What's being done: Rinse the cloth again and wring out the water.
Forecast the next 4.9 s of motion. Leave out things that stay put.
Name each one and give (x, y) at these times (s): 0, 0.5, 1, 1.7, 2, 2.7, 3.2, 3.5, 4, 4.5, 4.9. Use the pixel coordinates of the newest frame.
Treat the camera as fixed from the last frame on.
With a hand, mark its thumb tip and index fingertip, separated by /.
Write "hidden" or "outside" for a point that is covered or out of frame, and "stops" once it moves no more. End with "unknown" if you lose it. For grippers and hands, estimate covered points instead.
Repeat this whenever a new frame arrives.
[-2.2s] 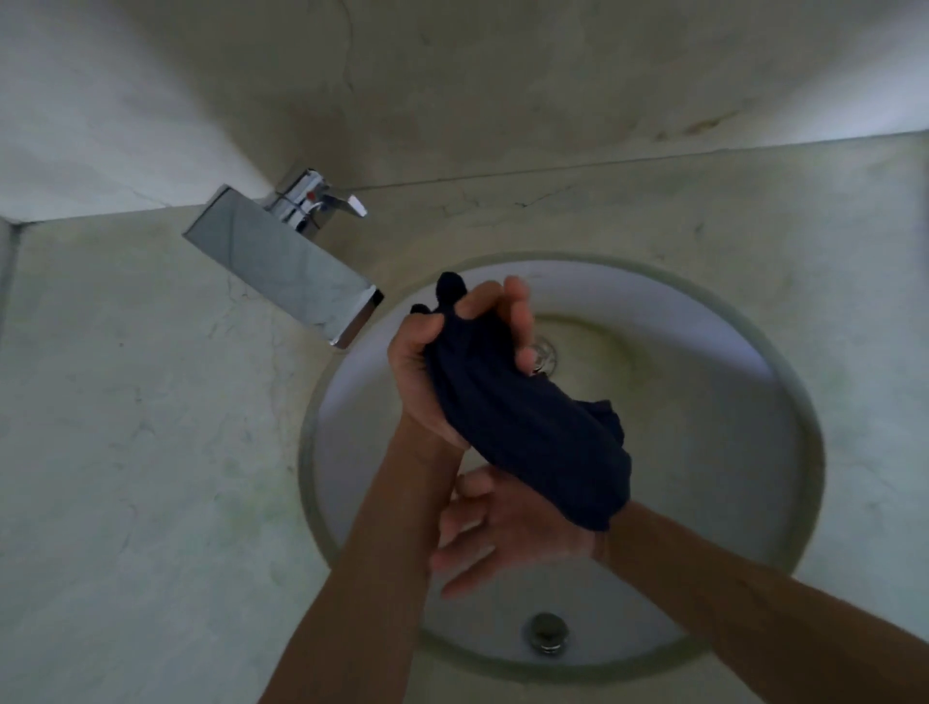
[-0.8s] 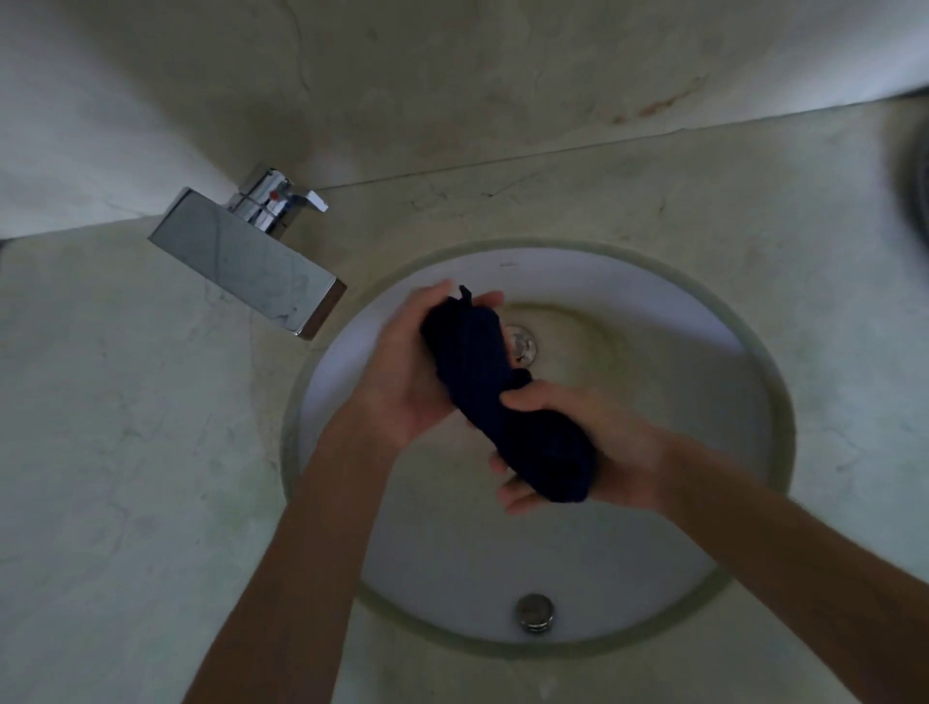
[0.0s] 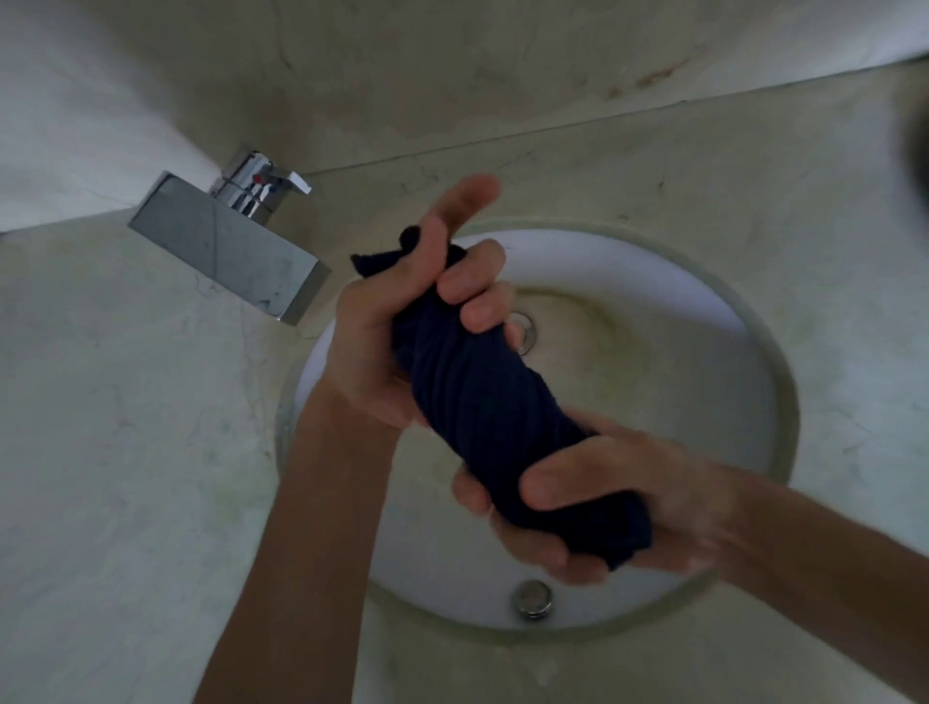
dark blue cloth: (496, 406) (525, 380) (510, 392) (492, 408) (491, 400) (530, 354) (552, 354) (532, 325) (516, 358) (508, 368) (507, 315)
left hand: (473, 227)/(513, 209) (516, 292)/(528, 329) (516, 254)/(520, 315) (501, 311)/(493, 348) (495, 318)/(491, 340) (468, 272)/(513, 256) (499, 198)/(490, 202) (518, 204)/(526, 226) (504, 288)/(507, 302) (503, 308)/(500, 309) (445, 275)/(453, 305)
right hand: (506, 502)/(467, 475) (513, 421)/(528, 413) (482, 454)/(498, 441) (494, 442)/(516, 438) (498, 425)/(520, 424) (522, 420)/(486, 415) (576, 348)/(470, 391) (495, 379)/(497, 381) (491, 397)/(507, 392) (485, 405)/(501, 397) (513, 370)/(545, 300)

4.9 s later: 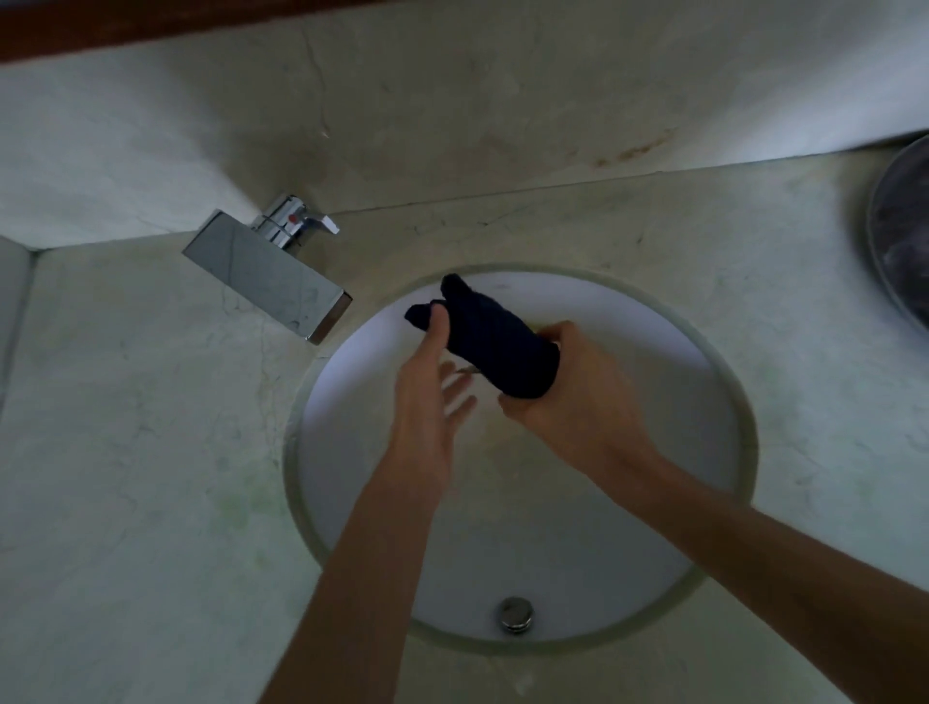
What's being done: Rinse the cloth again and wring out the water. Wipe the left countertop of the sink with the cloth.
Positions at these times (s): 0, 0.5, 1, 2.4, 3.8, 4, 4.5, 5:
dark blue cloth: (501, 345) (480, 369) (546, 329) (553, 310) (607, 286) (460, 255) outside (67, 308)
left hand: (448, 308)/(454, 334) (423, 320)/(464, 309) (460, 345)/(411, 326) (576, 317)/(539, 282) (513, 287)/(484, 262) (349, 239)/(351, 199) outside outside
right hand: (504, 395)/(535, 334) (522, 389)/(502, 342) (571, 351)/(569, 283) (591, 291)/(560, 270) (702, 266)/(672, 237) (544, 182)/(555, 182) (11, 348)/(40, 329) outside/(3, 119)

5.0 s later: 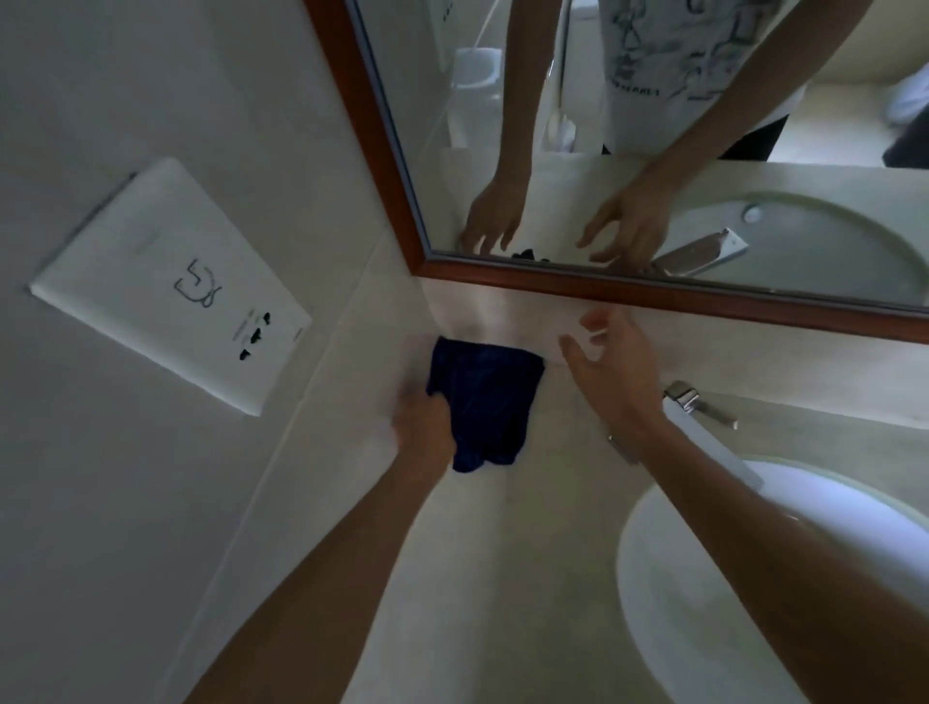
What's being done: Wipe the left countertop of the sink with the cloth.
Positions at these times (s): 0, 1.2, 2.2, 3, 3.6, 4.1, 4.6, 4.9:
dark blue cloth: (486, 401) (465, 455) (427, 692) outside outside (621, 567) (510, 417) (542, 412)
left hand: (437, 421)/(435, 415) (487, 459)/(482, 410) (464, 689)/(438, 613) outside/(622, 689) outside unknown
right hand: (564, 338)/(583, 325) (647, 425)/(636, 407) (648, 434)/(637, 409) (639, 437)/(640, 406) (631, 434)/(633, 403) (638, 436)/(631, 413) (638, 437)/(635, 419) (638, 437)/(638, 421)

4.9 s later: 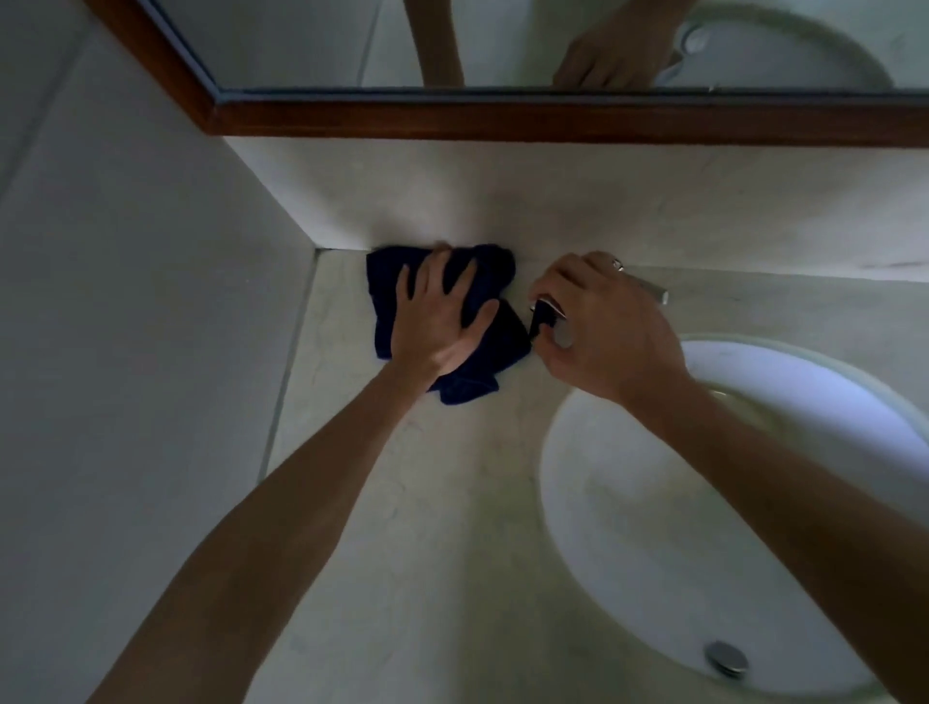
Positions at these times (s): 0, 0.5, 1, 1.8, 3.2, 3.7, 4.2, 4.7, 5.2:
dark blue cloth: (447, 316) (459, 369) (455, 379) (420, 527) hidden (411, 418) (389, 345) (454, 268) (469, 279)
left hand: (485, 298)/(464, 262) (509, 383)/(500, 324) (486, 370)/(468, 322) (458, 547)/(450, 470) unknown
right hand: (549, 329)/(549, 308) (553, 325)/(545, 302) (553, 326)/(546, 295) (545, 327)/(546, 290) (545, 327)/(541, 300) (501, 346)/(473, 386) (468, 307)/(466, 302) (523, 275)/(523, 210) (553, 233)/(542, 188)

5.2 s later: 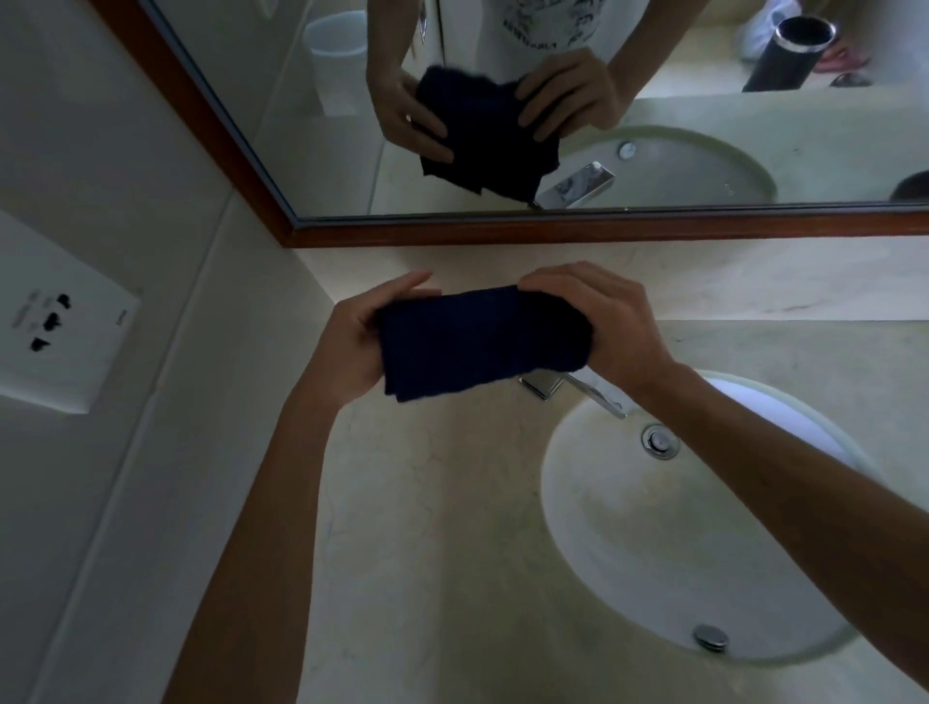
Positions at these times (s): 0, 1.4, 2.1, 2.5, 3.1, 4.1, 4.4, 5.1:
dark blue cloth: (482, 338) (484, 331) (490, 335) (495, 338) (579, 325) (655, 341) (645, 357) (524, 484)
left hand: (410, 316)/(427, 281) (451, 323)/(462, 314) (508, 341)/(511, 328) (478, 355)/(475, 334) (519, 343)/(526, 320) (496, 384)/(507, 375) (487, 416)/(498, 406) (459, 448)/(464, 441)
right hand: (536, 307)/(526, 279) (629, 339)/(615, 332) (585, 350)/(589, 334) (560, 345)/(557, 320) (631, 348)/(638, 339) (644, 358)/(647, 329) (625, 396)/(617, 358) (522, 509)/(502, 467)

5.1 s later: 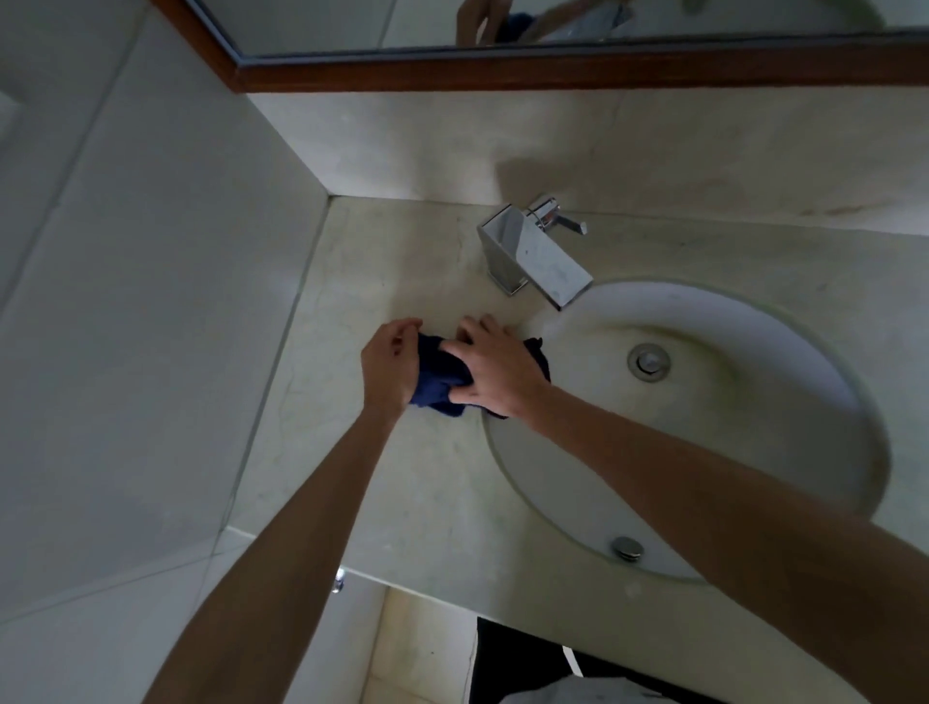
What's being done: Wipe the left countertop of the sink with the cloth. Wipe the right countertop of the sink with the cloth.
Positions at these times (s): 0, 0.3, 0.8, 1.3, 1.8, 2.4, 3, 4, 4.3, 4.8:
dark blue cloth: (467, 375) (476, 453) (507, 440) (500, 343) (545, 179) (772, 137) (791, 338) (679, 258) (734, 265) (883, 313)
left hand: (408, 330)/(418, 326) (437, 418)/(439, 422) (446, 400)/(465, 402) (479, 297)/(477, 321) (511, 119)/(546, 95) (757, 74)/(757, 46) (727, 343)/(711, 341) (600, 313)/(611, 270) (638, 314)/(653, 283) (710, 434)/(686, 419)
right hand: (459, 397)/(450, 355) (479, 473)/(454, 432) (517, 425)/(498, 411) (473, 370)/(483, 277) (612, 73)/(601, 97) outside (828, 341)/(832, 296) (626, 283)/(624, 233) (681, 286)/(676, 234) (822, 301)/(833, 252)

